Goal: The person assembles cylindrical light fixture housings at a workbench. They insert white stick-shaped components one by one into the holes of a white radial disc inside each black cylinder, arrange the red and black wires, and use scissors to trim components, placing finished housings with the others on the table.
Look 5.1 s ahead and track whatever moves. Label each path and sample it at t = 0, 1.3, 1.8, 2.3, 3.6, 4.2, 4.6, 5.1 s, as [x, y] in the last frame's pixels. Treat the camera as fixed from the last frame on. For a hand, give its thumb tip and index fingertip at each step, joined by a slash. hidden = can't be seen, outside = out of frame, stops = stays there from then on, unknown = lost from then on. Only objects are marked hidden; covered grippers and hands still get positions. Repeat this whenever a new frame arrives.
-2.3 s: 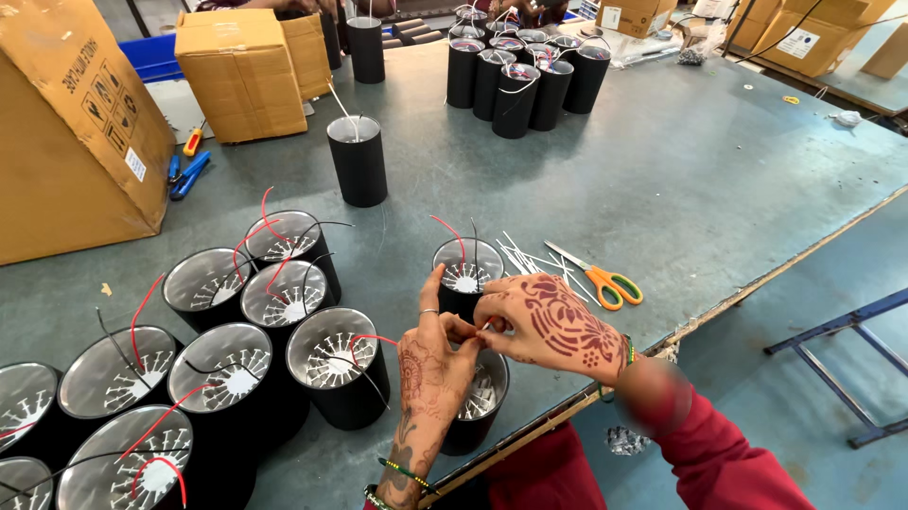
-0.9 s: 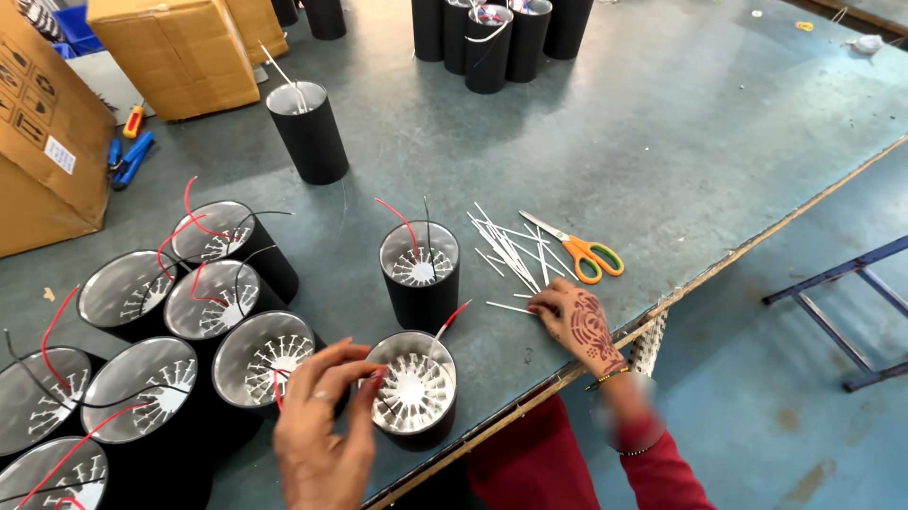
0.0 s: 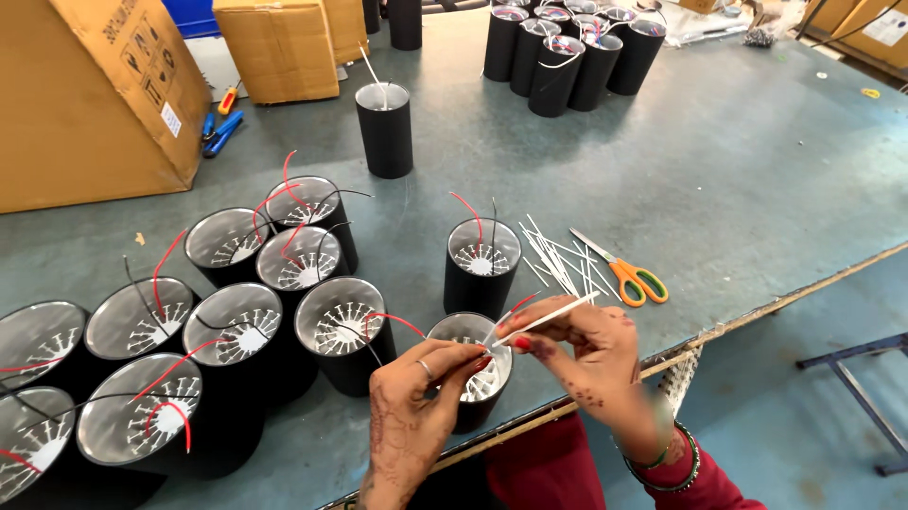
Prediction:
thin white sleeve tube: [546, 317] [522, 311] [514, 313] [521, 317] [539, 291] [580, 302] [562, 301] [558, 297]
left hand: [477, 364]/[476, 345] [479, 354]/[481, 340] [470, 356]/[468, 342] [471, 359]/[469, 343] [482, 343]/[482, 329] [476, 343]/[477, 334] [478, 348]/[480, 336] [482, 350]/[484, 336]
right hand: [526, 337]/[517, 323] [510, 333]/[504, 321] [501, 336]/[493, 324] [491, 338]/[488, 325] [509, 313]/[496, 315] [539, 317]/[524, 306] [529, 320]/[515, 311] [522, 322]/[514, 319]

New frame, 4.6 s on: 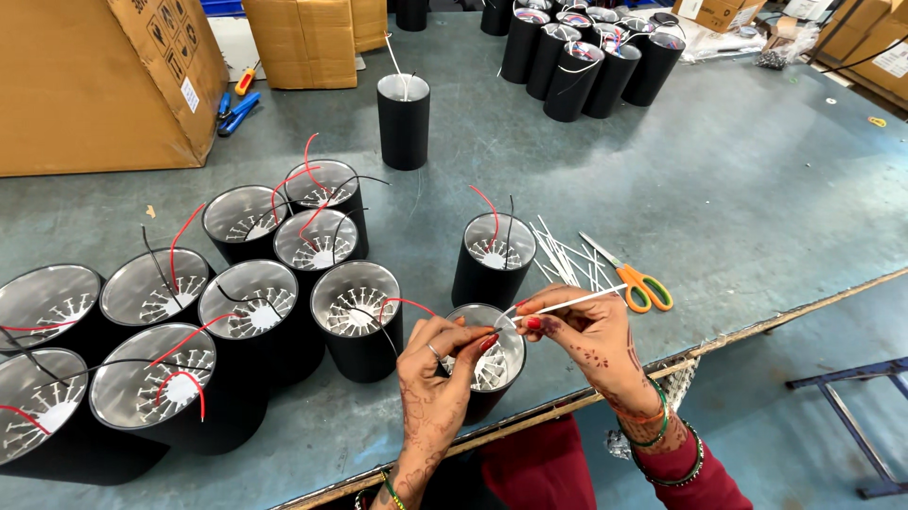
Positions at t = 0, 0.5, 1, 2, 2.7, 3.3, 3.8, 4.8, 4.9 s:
thin white sleeve tube: [570, 302] [567, 297] [559, 296] [551, 296] [548, 304] hidden hidden [525, 344] [523, 346]
left hand: [484, 343]/[487, 330] [488, 344]/[491, 331] [477, 337]/[482, 346] [477, 339]/[482, 343] [483, 342]/[486, 344] [482, 348]/[488, 336] [503, 350]/[503, 350] [502, 347]/[494, 344] [498, 350]/[493, 347]
right hand: [536, 318]/[523, 308] [530, 319]/[522, 316] [525, 309]/[511, 307] [518, 315]/[505, 315] [513, 321]/[501, 319] [537, 315]/[542, 312] [558, 353]/[536, 334] [546, 346]/[532, 334] [543, 350]/[529, 340]

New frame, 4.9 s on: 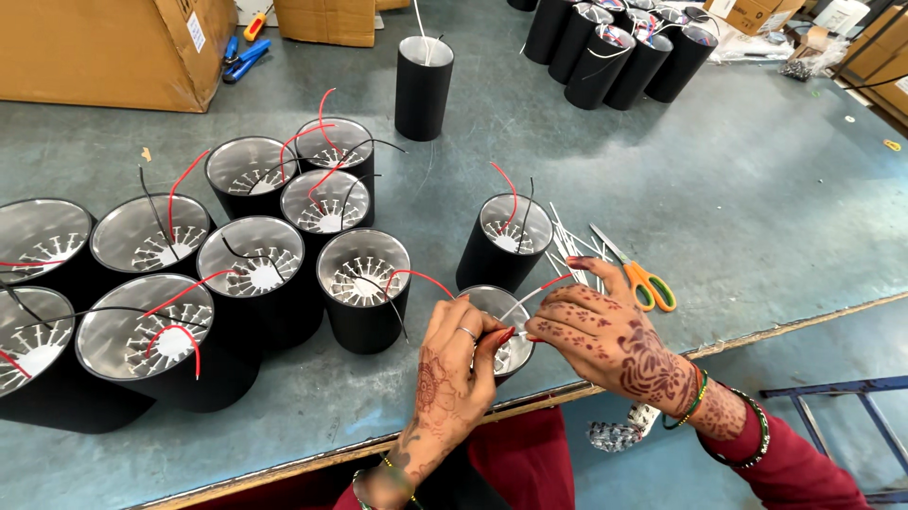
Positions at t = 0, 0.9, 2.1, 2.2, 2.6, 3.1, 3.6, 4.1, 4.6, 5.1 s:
thin white sleeve tube: [525, 333] [519, 333] hidden hidden hidden [528, 323] [519, 325] [537, 318] [525, 321] [524, 314]
left hand: [500, 334]/[495, 330] [496, 329]/[490, 330] [488, 324]/[485, 325] [490, 325]/[488, 325] [506, 333]/[494, 316] stops
right hand: [545, 339]/[532, 327] [543, 334]/[525, 325] [535, 333]/[508, 317] [529, 331]/[508, 314] [540, 324]/[531, 312] [537, 333]/[531, 320] [532, 329]/[521, 316] [531, 326]/[534, 305] [543, 324]/[531, 314] [531, 319]/[533, 306]

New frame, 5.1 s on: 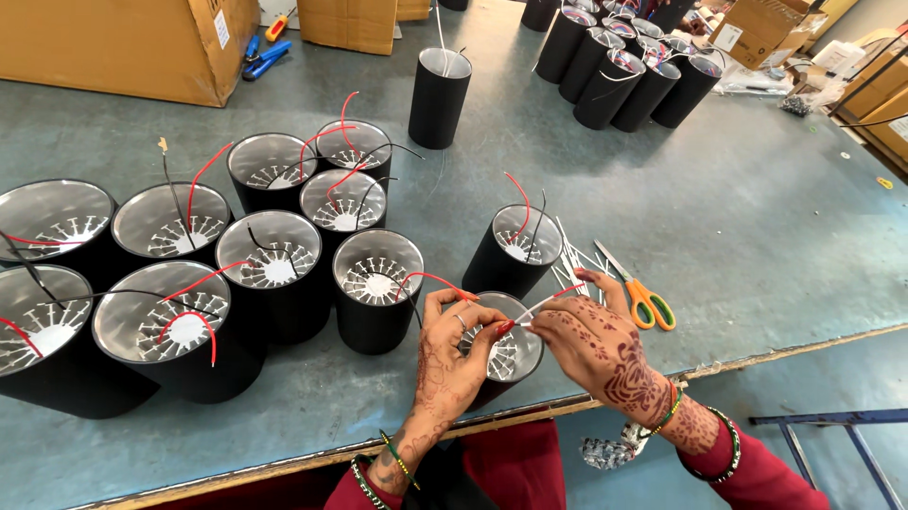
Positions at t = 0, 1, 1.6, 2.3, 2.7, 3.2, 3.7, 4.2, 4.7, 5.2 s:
thin white sleeve tube: [528, 324] [521, 325] [522, 332] [523, 340] [523, 340] [525, 340] [526, 339] [544, 315] [510, 328] hidden
left hand: [503, 329]/[500, 322] [507, 329]/[501, 326] [497, 321]/[500, 320] [505, 347]/[507, 333] [506, 350]/[512, 335] [508, 348]/[511, 336] [506, 344]/[512, 331] [501, 343]/[496, 332] [497, 350]/[492, 332] [494, 345]/[497, 332]
right hand: [534, 330]/[538, 317] [531, 328]/[529, 322] [523, 325]/[511, 314] [544, 343]/[532, 336] [545, 340]/[520, 335] [552, 347]/[532, 335] [544, 340]/[528, 332] [616, 280]/[585, 264] [541, 355]/[515, 330] [549, 342]/[523, 322]

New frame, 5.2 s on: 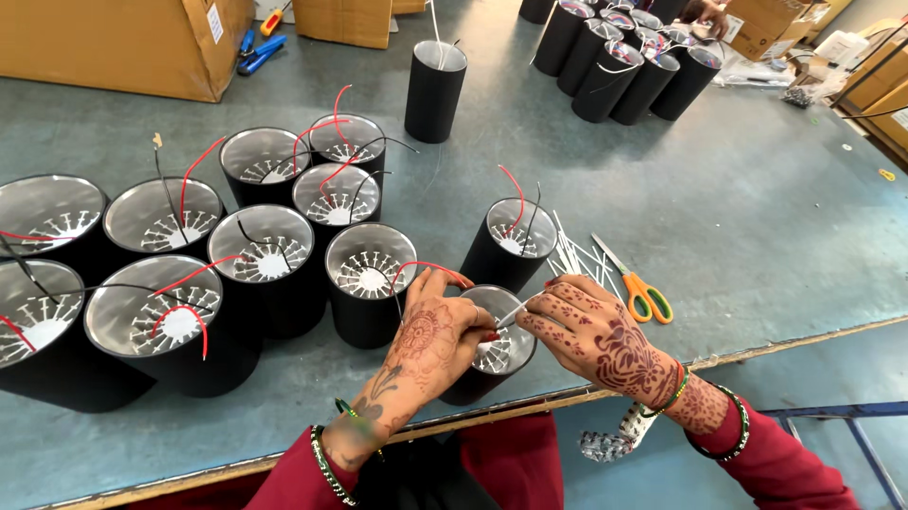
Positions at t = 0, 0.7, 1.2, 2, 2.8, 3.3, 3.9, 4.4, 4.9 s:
black cylindrical light housing: [487, 346] [487, 346] [487, 346] [446, 368] [356, 403] [347, 429] [346, 422] [348, 418] [349, 415]
thin white sleeve tube: hidden hidden hidden hidden hidden [422, 429] [442, 422] [451, 414] [457, 412]
left hand: [490, 339]/[493, 326] [494, 341]/[504, 330] [501, 346]/[503, 335] [444, 367]/[448, 352] [421, 429]/[418, 416] [398, 469]/[398, 426] [411, 455]/[412, 430] [429, 442]/[422, 419] [429, 448]/[428, 420]
right hand: [545, 335]/[519, 316] [534, 328]/[511, 317] [550, 348]/[519, 332] [486, 361]/[473, 344] [459, 415]/[457, 407] [431, 427]/[424, 416] [449, 423]/[446, 410] [464, 408]/[454, 401] [476, 413]/[462, 400]

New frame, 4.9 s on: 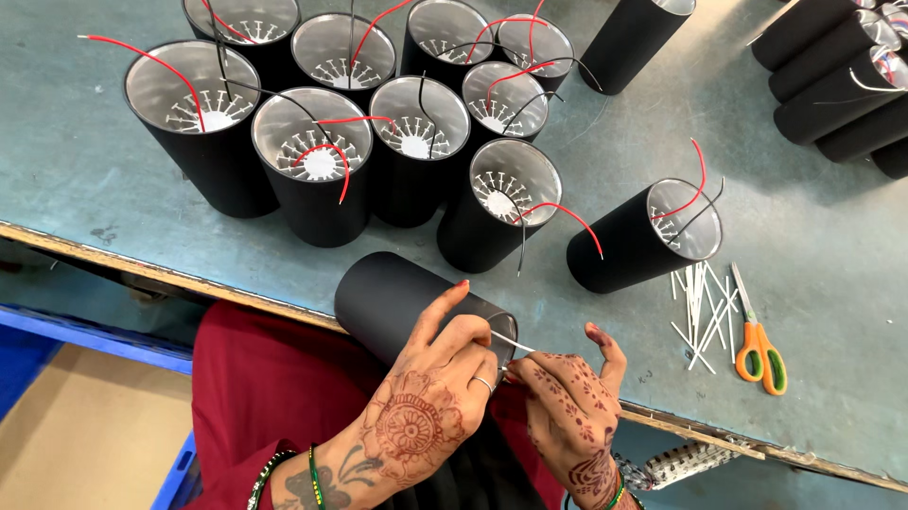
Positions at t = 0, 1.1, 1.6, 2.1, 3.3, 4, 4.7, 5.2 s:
thin white sleeve tube: [506, 370] [537, 364] [524, 369] [523, 366] [523, 363] [506, 358] [467, 334] [490, 335]
left hand: [473, 388]/[483, 363] [459, 379]/[466, 355] [448, 375]/[464, 350] [448, 374]/[463, 353] [441, 372]/[462, 341] [449, 376]/[467, 341] [436, 348]/[437, 325] [459, 363]/[453, 347]
right hand: [526, 379]/[521, 361] [550, 377]/[555, 347] [564, 377]/[565, 367] [567, 371]/[556, 360] [567, 367]/[573, 373] [529, 380]/[527, 369] [486, 348]/[484, 333] [507, 336]/[509, 325]

